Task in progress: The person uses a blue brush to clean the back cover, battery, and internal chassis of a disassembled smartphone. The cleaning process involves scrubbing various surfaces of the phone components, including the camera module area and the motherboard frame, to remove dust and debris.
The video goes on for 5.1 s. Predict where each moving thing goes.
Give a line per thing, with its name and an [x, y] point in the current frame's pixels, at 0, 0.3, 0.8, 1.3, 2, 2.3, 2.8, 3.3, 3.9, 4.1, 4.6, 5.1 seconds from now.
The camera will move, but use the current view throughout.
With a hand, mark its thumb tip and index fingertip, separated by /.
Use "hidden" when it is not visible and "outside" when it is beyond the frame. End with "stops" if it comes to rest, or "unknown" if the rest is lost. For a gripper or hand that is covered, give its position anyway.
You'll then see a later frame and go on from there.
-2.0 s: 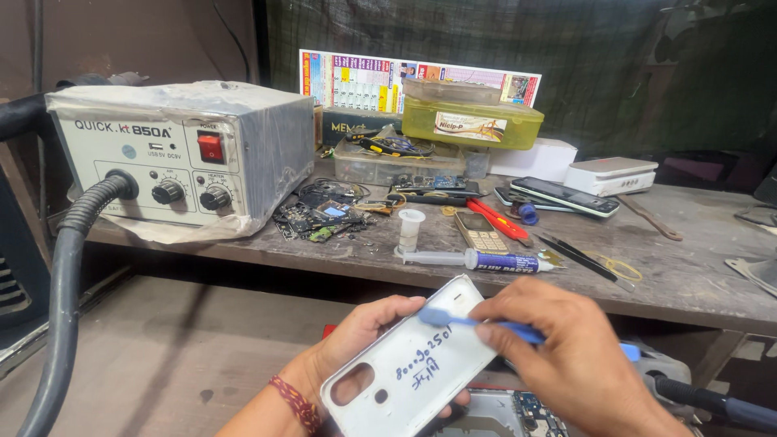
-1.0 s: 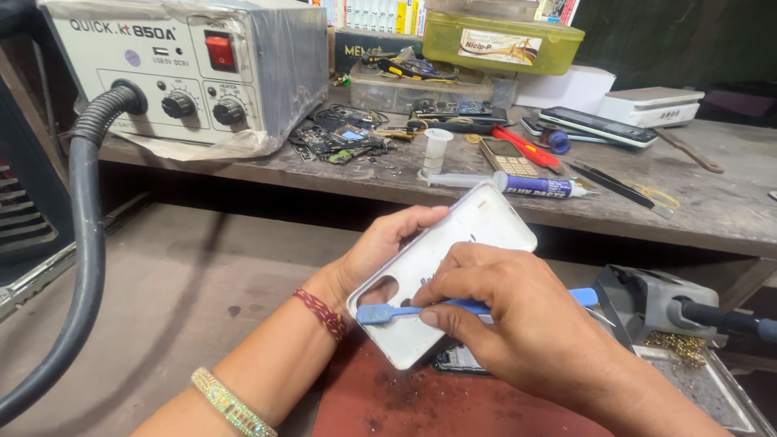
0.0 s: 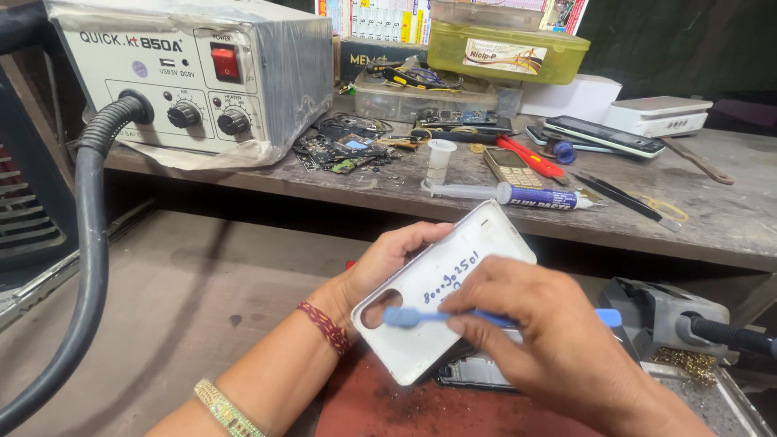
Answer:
blue cleaning brush: [493, 318] [469, 323] [504, 358] [562, 318] [571, 309] [555, 315] [605, 281] [506, 353] [471, 317] [503, 299] [564, 263] [569, 266]
left hand: [443, 227]/[481, 253] [448, 230]/[478, 249] [446, 226]/[483, 254] [443, 231]/[488, 257] [449, 233]/[496, 260] [447, 230]/[488, 257] [446, 228]/[499, 257] [444, 224]/[483, 236] [446, 227]/[485, 235] [445, 222]/[484, 227] [450, 228]/[504, 255] [452, 232]/[505, 261]
right hand: [451, 332]/[445, 315] [434, 337]/[421, 319] [468, 385]/[464, 367] [526, 332]/[510, 318] [528, 325]/[515, 310] [521, 333]/[507, 319] [564, 290]/[556, 275] [482, 376]/[468, 363] [442, 330]/[431, 317] [464, 304]/[460, 289] [522, 266]/[516, 249] [526, 271]/[522, 251]

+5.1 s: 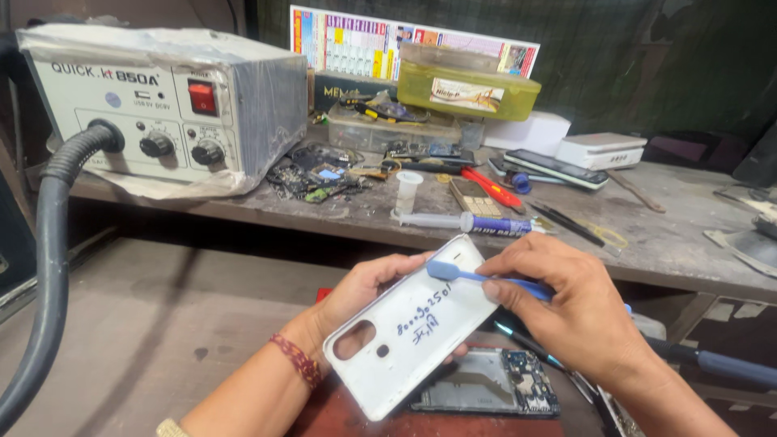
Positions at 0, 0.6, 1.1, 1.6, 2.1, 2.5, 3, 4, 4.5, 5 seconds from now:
blue cleaning brush: [526, 288] [533, 280] [461, 321] [554, 271] [563, 289] [558, 283] [576, 307] [545, 319] [528, 330] [522, 330]
white phone back cover with handwriting: [413, 328] [423, 314] [425, 324] [452, 299] [474, 299] [486, 308] [457, 314] [379, 352] [312, 323] [280, 335]
left hand: [421, 257]/[470, 284] [413, 257]/[465, 286] [422, 260]/[462, 285] [422, 260]/[474, 293] [411, 258]/[461, 271] [432, 286]/[472, 278] [414, 275]/[451, 265] [389, 292]/[422, 275] [339, 276]/[362, 268] [312, 292]/[346, 281]
right hand: [488, 293]/[484, 275] [494, 280]/[490, 263] [435, 342]/[424, 322] [517, 274]/[513, 257] [524, 292]/[518, 271] [521, 285]/[513, 265] [536, 312]/[528, 291] [508, 328]/[497, 310] [490, 339]/[483, 323] [486, 339]/[475, 322]

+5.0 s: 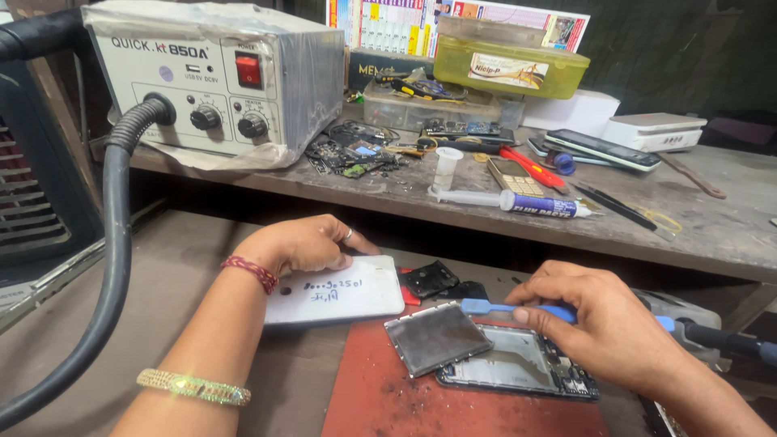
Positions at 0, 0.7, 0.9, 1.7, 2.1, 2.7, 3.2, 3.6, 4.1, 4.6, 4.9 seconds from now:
blue cleaning brush: [559, 313] [578, 318] [583, 318] [581, 331] [603, 288] [543, 266] [576, 280] [569, 296] [567, 283] [544, 297] [532, 274]
white phone back cover with handwriting: [328, 293] [321, 296] [299, 294] stops
silver metal plate with label: [438, 339] [438, 339] [438, 339] [451, 339] [460, 282] [451, 293] [452, 302] [453, 305] [450, 310] [451, 314] [454, 317]
left hand: [346, 267]/[379, 258] [347, 268]/[362, 257] [359, 257]/[367, 248] [442, 381]/[461, 306] [460, 281]/[476, 262] [448, 250]/[489, 298] [446, 258]/[497, 305] [450, 258]/[505, 299] [448, 263]/[493, 319] [449, 268]/[494, 311] [454, 266]/[497, 319]
right hand: [520, 320]/[509, 303] [536, 325]/[530, 309] [542, 324]/[534, 308] [539, 334]/[532, 318] [564, 281]/[564, 268] [517, 280]/[508, 265] [543, 293]/[538, 278] [536, 315]/[529, 306] [531, 298]/[525, 288] [508, 324]/[499, 310] [495, 296]/[490, 285]

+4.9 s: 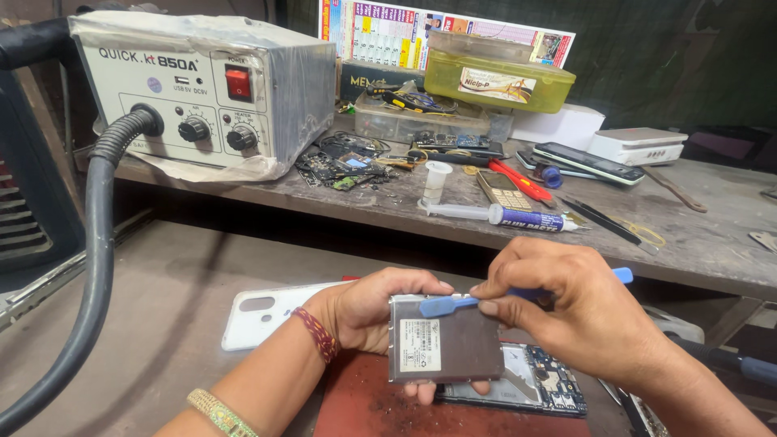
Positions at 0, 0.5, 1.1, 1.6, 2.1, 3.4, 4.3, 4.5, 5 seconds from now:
blue cleaning brush: [522, 293] [496, 340] [499, 345] [494, 349] [494, 333] [569, 323] [535, 340] [523, 335] [573, 319]
silver metal plate with label: [446, 339] [444, 339] [444, 340] [443, 339] [448, 349] [461, 334] [466, 343] [470, 342] [464, 351]
left hand: [445, 283]/[488, 337] [440, 286]/[485, 329] [440, 286]/[486, 321] [443, 286]/[482, 326] [448, 289]/[484, 349] [450, 380]/[485, 312] [451, 389]/[497, 291] [451, 398]/[501, 282] [437, 306]/[462, 306]
right hand: [486, 314]/[481, 304] [467, 365]/[458, 353] [467, 369]/[458, 357] [462, 374]/[454, 363] [460, 355]/[452, 347] [526, 335]/[523, 326] [515, 346]/[507, 341] [501, 337]/[492, 339] [542, 319]/[542, 314]

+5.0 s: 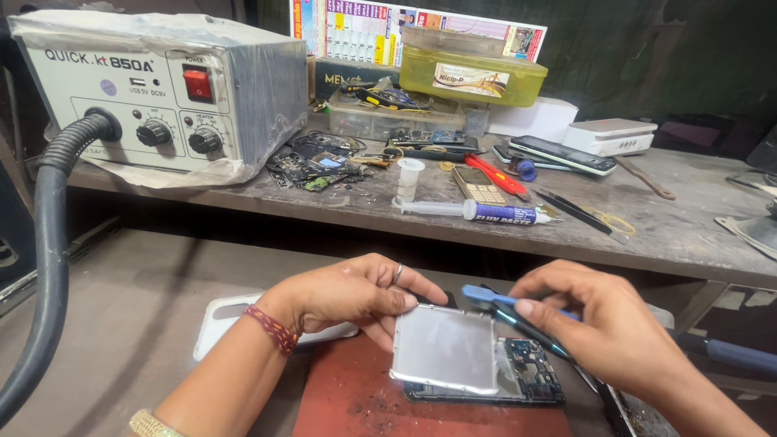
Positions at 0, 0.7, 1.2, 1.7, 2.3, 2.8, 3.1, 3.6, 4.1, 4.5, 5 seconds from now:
blue cleaning brush: [552, 311] [504, 315] [486, 343] [529, 347] [499, 345] [484, 343] [489, 332] [491, 324] [492, 331] [499, 315] [504, 309]
silver metal plate with label: [444, 348] [447, 345] [437, 340] [439, 338] [440, 338] [441, 339] [446, 351] [446, 362] [448, 378] [455, 352] [449, 364]
left hand: [415, 304]/[442, 303] [415, 286]/[443, 275] [413, 302]/[440, 286] [412, 300]/[433, 303] [415, 301]/[435, 304] [413, 299]/[435, 303] [415, 301]/[437, 308] [420, 280]/[439, 319] [426, 278]/[438, 326] [422, 343]/[447, 303] [412, 350]/[442, 294]
right hand: [523, 312]/[522, 306] [468, 323]/[468, 307] [451, 361]/[450, 352] [492, 372]/[488, 364] [460, 368]/[457, 361] [447, 356]/[445, 349] [453, 346]/[447, 331] [460, 336]/[453, 318] [459, 347]/[453, 333] [469, 324]/[466, 311] [467, 312]/[463, 298]

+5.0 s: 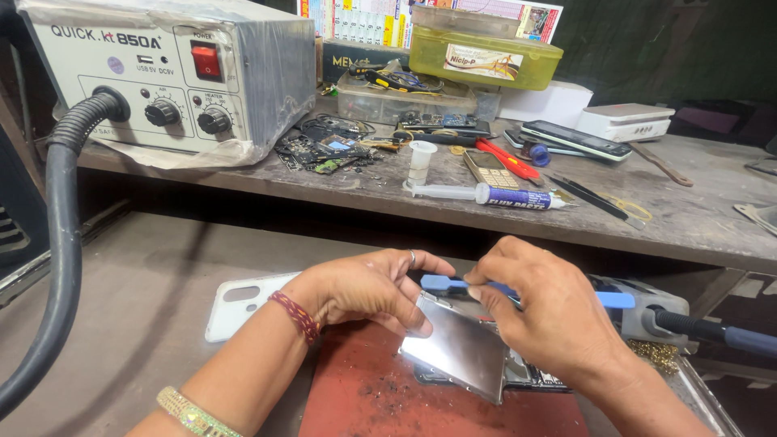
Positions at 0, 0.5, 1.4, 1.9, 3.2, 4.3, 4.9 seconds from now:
blue cleaning brush: [515, 293] [520, 293] [552, 332] [500, 306] [503, 303] [509, 317] [528, 322]
silver metal plate with label: [456, 347] [451, 355] [419, 307] [434, 327] [426, 337] [317, 309] [315, 308]
left hand: [421, 332]/[450, 278] [417, 334]/[449, 288] [394, 281]/[413, 246] [414, 274]/[438, 273] [412, 283]/[431, 291] [355, 268]/[352, 269] [353, 272]/[353, 259]
right hand: [477, 295]/[472, 281] [489, 293]/[483, 278] [512, 341]/[510, 332] [467, 312]/[461, 297] [472, 305]/[464, 288] [472, 322]/[465, 302] [487, 328]/[486, 310]

